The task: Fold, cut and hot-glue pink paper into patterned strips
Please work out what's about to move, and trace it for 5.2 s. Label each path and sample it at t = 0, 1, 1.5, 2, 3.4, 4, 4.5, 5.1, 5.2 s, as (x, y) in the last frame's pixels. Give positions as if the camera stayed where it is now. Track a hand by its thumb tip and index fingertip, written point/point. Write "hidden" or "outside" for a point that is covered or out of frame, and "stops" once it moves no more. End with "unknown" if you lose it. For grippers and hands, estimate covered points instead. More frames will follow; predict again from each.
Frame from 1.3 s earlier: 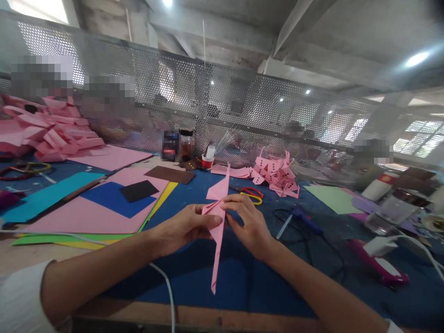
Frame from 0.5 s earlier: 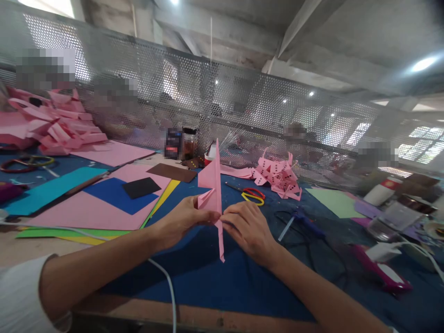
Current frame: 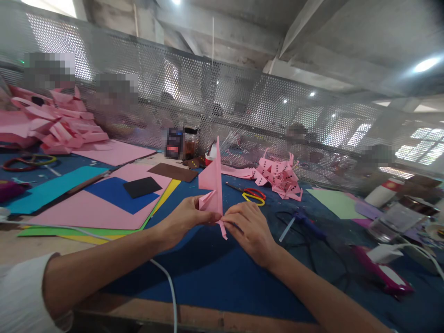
folded pink paper piece: (213, 190) (218, 189) (219, 190) (218, 189) (226, 189) (226, 188) stops
left hand: (222, 216)/(219, 213) (227, 216)/(223, 216) (227, 216)/(220, 219) (227, 216)/(220, 217) (225, 222)/(223, 221) (226, 221)/(222, 225) stops

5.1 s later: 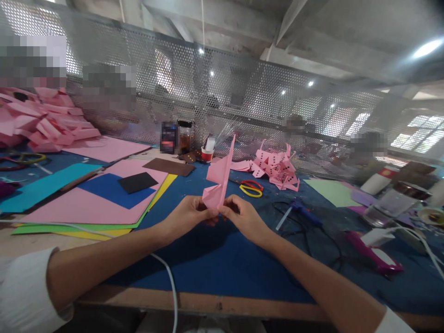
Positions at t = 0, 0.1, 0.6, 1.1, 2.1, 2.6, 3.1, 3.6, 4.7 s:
folded pink paper piece: (218, 181) (218, 179) (219, 182) (224, 183) (222, 187) (226, 184) (225, 185) (228, 190) (227, 189)
right hand: (219, 207)/(222, 211) (220, 206)/(222, 211) (222, 205)/(222, 213) (225, 201)/(226, 207) (220, 208)/(222, 211) (223, 204)/(227, 208) (221, 205)/(225, 210) (229, 196)/(230, 205) (228, 198)/(230, 202)

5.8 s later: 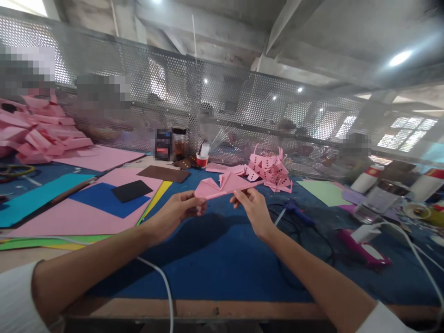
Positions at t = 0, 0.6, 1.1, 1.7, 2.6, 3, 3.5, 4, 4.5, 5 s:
folded pink paper piece: (222, 187) (216, 189) (211, 192) (211, 200) (209, 200) (209, 201) (209, 200) (208, 199) (209, 199) (212, 200)
right hand: (235, 189)/(234, 197) (225, 197)/(224, 205) (228, 201)/(230, 189) (222, 216)/(216, 214) (216, 224)/(210, 221) (215, 225)/(210, 221) (214, 225)/(210, 221) (214, 225)/(209, 220) (211, 227)/(210, 222) (209, 219)/(218, 197)

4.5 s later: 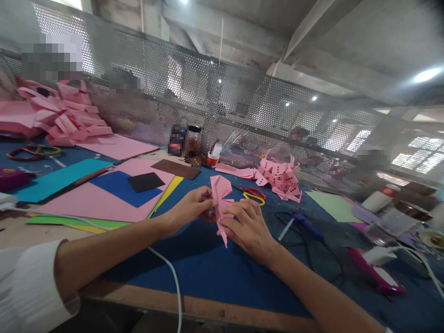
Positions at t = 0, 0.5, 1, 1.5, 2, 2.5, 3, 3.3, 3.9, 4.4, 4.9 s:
folded pink paper piece: (222, 199) (225, 200) (227, 204) (227, 204) (227, 207) (222, 195) (223, 192) (222, 189) (219, 191) (221, 193) (221, 194)
left hand: (221, 201)/(215, 201) (224, 206)/(217, 204) (224, 210)/(219, 208) (225, 212)/(223, 211) (226, 209)/(221, 213) (222, 198)/(216, 204) (221, 196)/(218, 203) (220, 193)/(219, 199) (218, 191)/(213, 199) stops
right hand: (222, 227)/(221, 222) (221, 219)/(231, 198) (221, 219)/(224, 207) (220, 221)/(225, 208) (221, 222)/(223, 209) (221, 218)/(221, 222) (223, 214)/(222, 223) (224, 212)/(225, 208) (225, 220)/(224, 211) (224, 222)/(222, 219) (223, 223)/(221, 221)

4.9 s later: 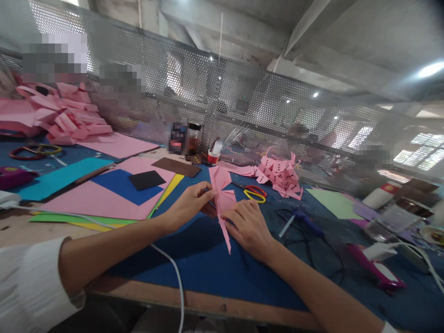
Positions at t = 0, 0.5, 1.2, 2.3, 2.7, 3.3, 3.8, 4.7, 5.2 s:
folded pink paper piece: (222, 191) (223, 194) (224, 194) (224, 194) (228, 196) (228, 199) (219, 185) (223, 189) (223, 189)
left hand: (221, 191)/(216, 197) (221, 194)/(216, 200) (224, 197)/(217, 202) (223, 197)/(218, 202) (223, 206)/(221, 208) (224, 208)/(219, 213) (219, 189)/(216, 196) (223, 194)/(218, 203) (224, 195)/(220, 203)
right hand: (224, 221)/(222, 218) (220, 224)/(221, 220) (218, 221)/(223, 217) (219, 221)/(224, 220) (223, 217)/(226, 222) (224, 219)/(227, 223) (229, 204)/(236, 202) (222, 211)/(225, 222) (222, 212)/(228, 224)

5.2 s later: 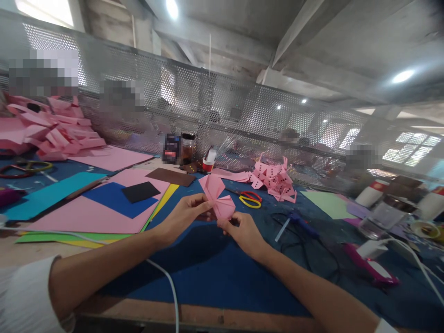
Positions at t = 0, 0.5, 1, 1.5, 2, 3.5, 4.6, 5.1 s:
right hand: (217, 220)/(223, 232) (222, 212)/(218, 224) (220, 219)/(222, 226) (219, 218)/(223, 229) stops

